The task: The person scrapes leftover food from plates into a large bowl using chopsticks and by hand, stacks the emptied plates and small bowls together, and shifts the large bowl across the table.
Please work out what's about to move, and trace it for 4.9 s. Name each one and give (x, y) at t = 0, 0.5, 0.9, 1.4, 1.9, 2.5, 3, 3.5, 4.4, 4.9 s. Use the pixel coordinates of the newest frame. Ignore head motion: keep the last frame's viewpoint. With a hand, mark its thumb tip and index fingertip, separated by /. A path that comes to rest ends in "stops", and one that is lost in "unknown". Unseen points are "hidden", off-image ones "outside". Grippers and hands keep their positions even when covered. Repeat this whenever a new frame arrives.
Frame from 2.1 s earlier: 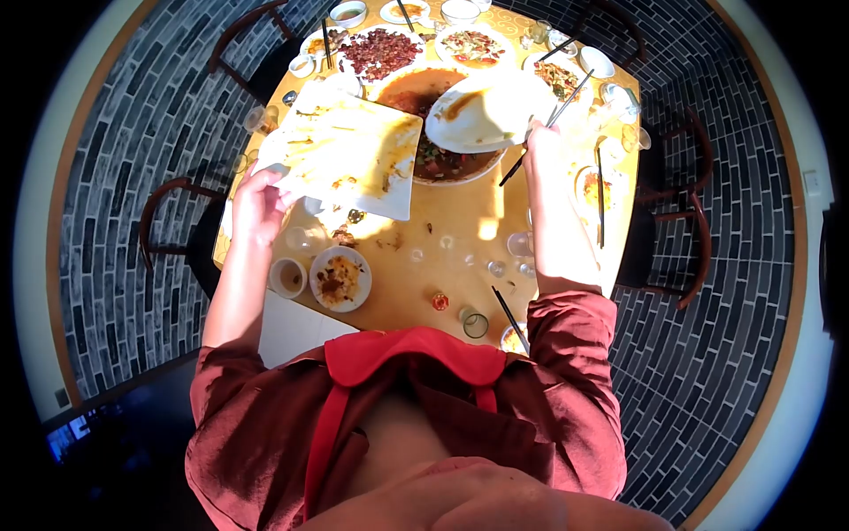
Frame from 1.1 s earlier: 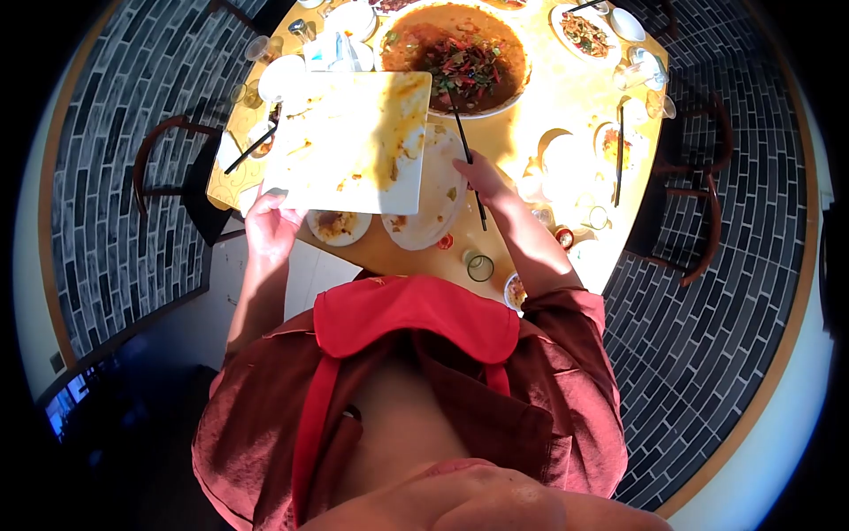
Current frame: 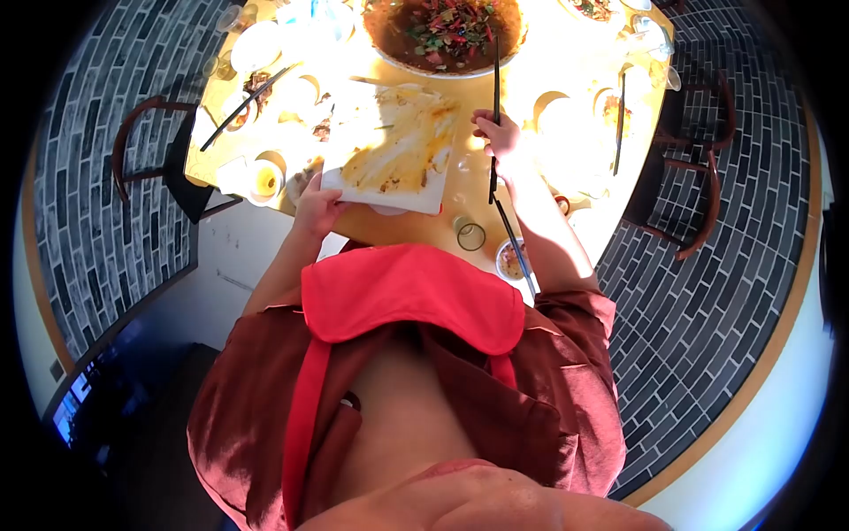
pair of black chopsticks: (496, 119) (549, 58) (571, 35) (584, 34) (583, 48) outside outside outside outside outside
round white stir-fry plate: (592, 8) (592, 8) (592, 8) outside (568, 7) outside outside outside outside outside
left hand: (337, 193)/(338, 168) (335, 192)/(337, 176) (336, 185)/(335, 170) (330, 187)/(327, 171) (326, 190)/(322, 174) (324, 191)/(322, 175) (321, 191)/(321, 173) (350, 125)/(350, 93) outside outside
right hand: (478, 122)/(475, 118) (536, 44)/(532, 39) (580, 16)/(575, 16) (580, 17)/(577, 20) (575, 33)/(574, 34) outside outside outside outside outside

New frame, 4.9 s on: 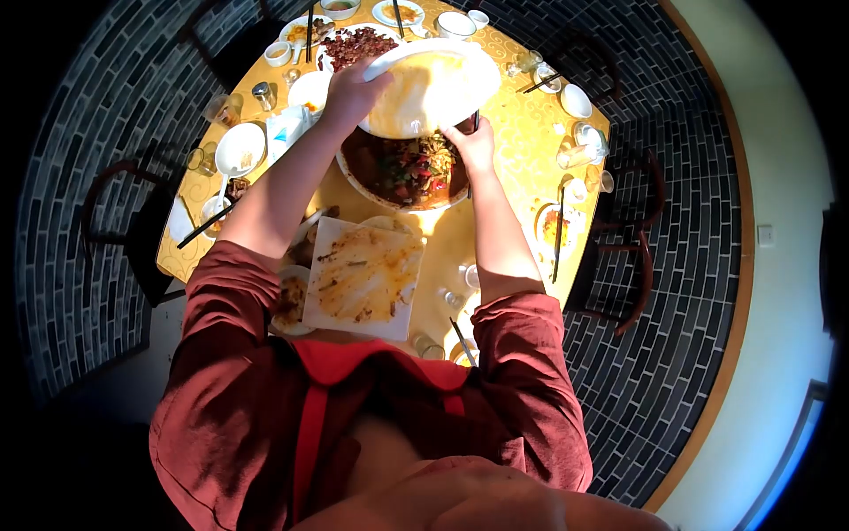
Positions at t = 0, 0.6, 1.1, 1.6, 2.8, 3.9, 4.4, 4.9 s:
pair of black chopsticks: (476, 127) (466, 183) (467, 187) (461, 187) (497, 103) (512, 87) (522, 91) (478, 79)
round white stir-fry plate: (427, 89) (366, 218) (359, 281) (355, 284) stops
round white salad plate: (457, 64) (457, 64) (457, 64) (457, 64) (457, 64) (473, 67) (467, 85) (455, 100)
left hand: (391, 78)/(377, 65) (326, 209)/(331, 196) (331, 273)/(333, 260) (321, 274)/(315, 262) (327, 243)/(330, 223) (326, 252)/(327, 238) (326, 253)/(330, 238) (317, 272)/(321, 257)
right hand: (442, 127)/(462, 116) (448, 178)/(451, 175) (450, 186)/(453, 182) (445, 189)/(449, 187) (483, 98)/(482, 101) (496, 83)/(500, 86) (504, 91)/(508, 87) (489, 92)/(495, 75)

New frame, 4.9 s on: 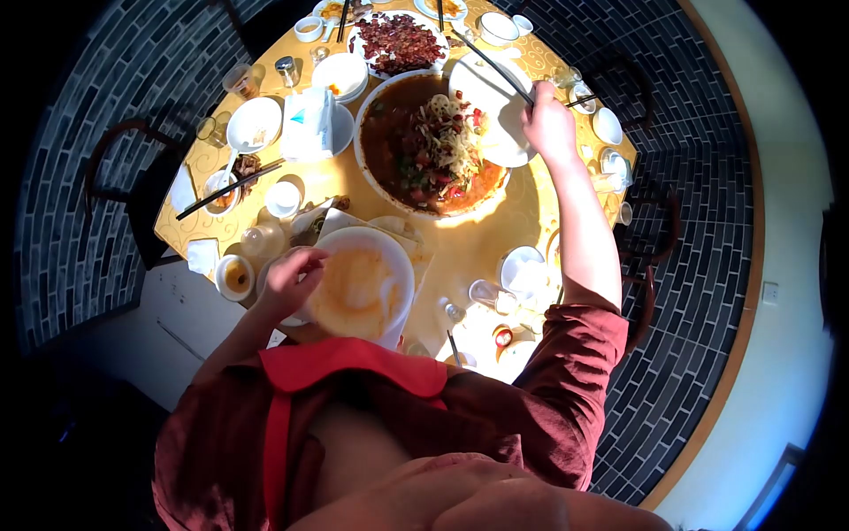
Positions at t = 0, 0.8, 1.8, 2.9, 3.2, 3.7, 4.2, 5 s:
pair of black chopsticks: (520, 90) (533, 108) (483, 212) (443, 218) (445, 105) (448, 44) (444, 35) (462, 45)
round white salad plate: (492, 109) (478, 118) (404, 221) (365, 287) stops
left hand: (318, 271)/(324, 257) (426, 180)/(440, 160) (366, 150)/(368, 140) (352, 185)/(357, 174) (286, 188)/(291, 177) (241, 137)/(245, 129) (210, 174)/(213, 167) (212, 180)/(215, 175)
right hand: (529, 107)/(538, 90) (531, 124)/(549, 106) (454, 223)/(466, 209) (425, 226)/(426, 216) (428, 102)/(420, 103) (445, 60)/(453, 62) (435, 59)/(436, 60) (443, 47)/(444, 47)

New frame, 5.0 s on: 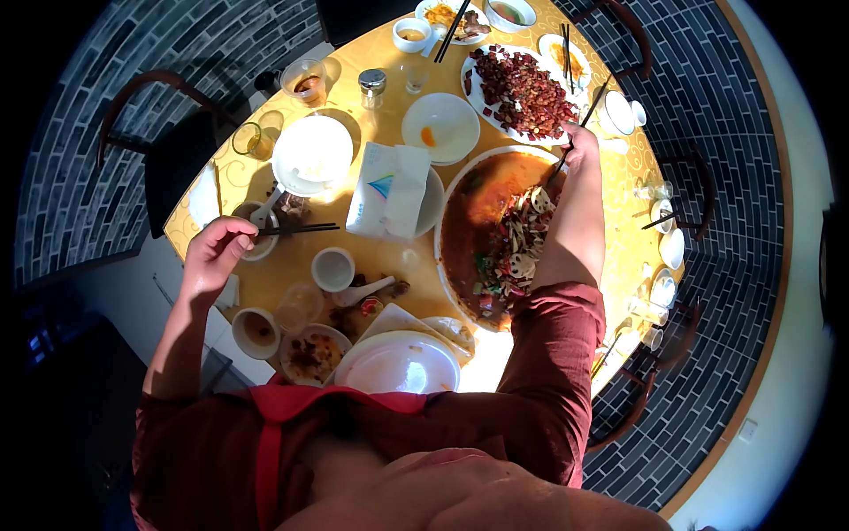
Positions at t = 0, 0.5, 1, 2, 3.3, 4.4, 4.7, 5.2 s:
pair of black chopsticks: (581, 127) (615, 166) (672, 277) (674, 294) (683, 319) (677, 350) (669, 349) (672, 366)
large white chili plate: (521, 94) (565, 105) (602, 251) (616, 310) (610, 316) (613, 341) (603, 341) (626, 342)
left hand: (247, 240)/(252, 232) (248, 244)/(253, 235) (260, 276)/(268, 268) (608, 333)/(631, 315) (621, 342)/(625, 336) (596, 256)/(602, 243) (658, 335)/(667, 330) (540, 245)/(541, 240)
right hand: (560, 121)/(560, 119) (609, 140)/(608, 135) (652, 269)/(656, 257) (655, 302)/(667, 291) (663, 318)/(670, 308) (660, 339)/(668, 330) (655, 336)/(659, 328) (670, 346)/(679, 337)

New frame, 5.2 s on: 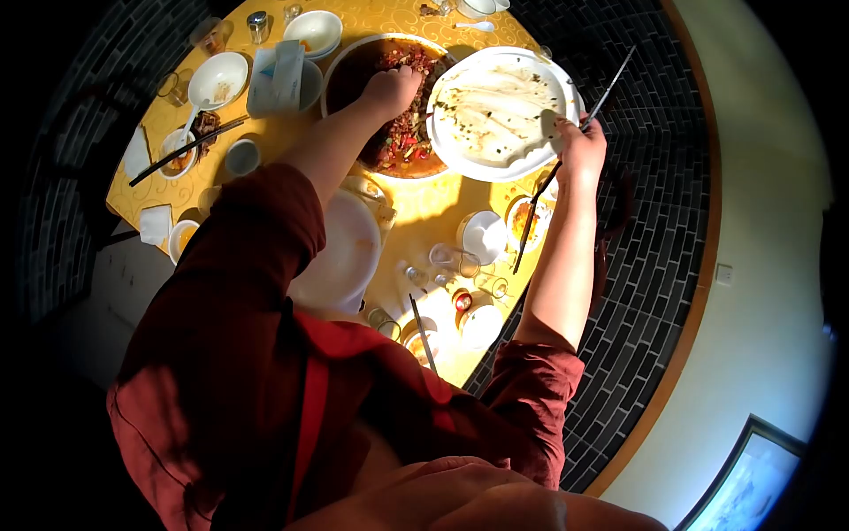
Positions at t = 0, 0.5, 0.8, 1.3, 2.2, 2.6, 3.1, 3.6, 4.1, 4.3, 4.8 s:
pair of black chopsticks: (574, 139) (556, 176) (483, 236) (391, 290) (390, 285) (389, 296) (394, 282) (401, 298) (396, 293) (394, 291) (385, 287)
large white chili plate: (503, 113) (478, 137) (401, 195) (336, 241) (337, 235) (339, 253) (333, 250) (338, 266) (336, 260) (336, 258) (332, 244)
small dark-rimmed white bowl: hidden hidden hidden hidden hidden outside outside outside outside outside (406, 80)
left hand: (410, 87)/(411, 84) (408, 87)/(401, 83) (360, 141)/(352, 141) (299, 191)/(298, 180) (292, 118)/(294, 110) outside outside outside outside outside (389, 82)/(403, 75)
right hand: (559, 119)/(567, 112) (541, 157)/(545, 154) (459, 234)/(463, 228) (370, 286)/(377, 292) (375, 282)/(377, 291) (374, 284)/(373, 292) (374, 270)/(373, 283) (378, 288)/(378, 300) (375, 280)/(375, 294) (374, 280)/(375, 293) (367, 289)/(367, 298)

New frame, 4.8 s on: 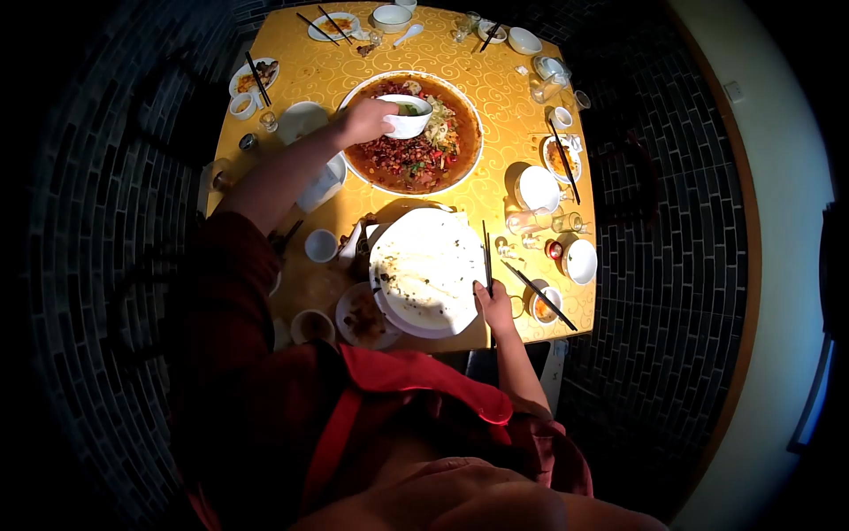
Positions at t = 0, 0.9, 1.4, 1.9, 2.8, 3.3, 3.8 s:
pair of black chopsticks: (488, 276) (487, 285) (488, 292) (496, 281) (478, 217) stops
small dark-rimmed white bowl: (403, 115) (433, 121) (444, 266) (433, 275) stops
left hand: (392, 125)/(397, 113) (414, 114)/(417, 113) (429, 296)/(424, 289) (409, 305)/(413, 299) (370, 185)/(371, 183) (374, 175)/(371, 160) (370, 181)/(368, 160)
right hand: (477, 284)/(480, 291) (479, 295)/(484, 295) (488, 299)/(486, 292) (500, 302)/(506, 276) (485, 226)/(481, 219) (469, 160)/(465, 151) (473, 164)/(466, 152)

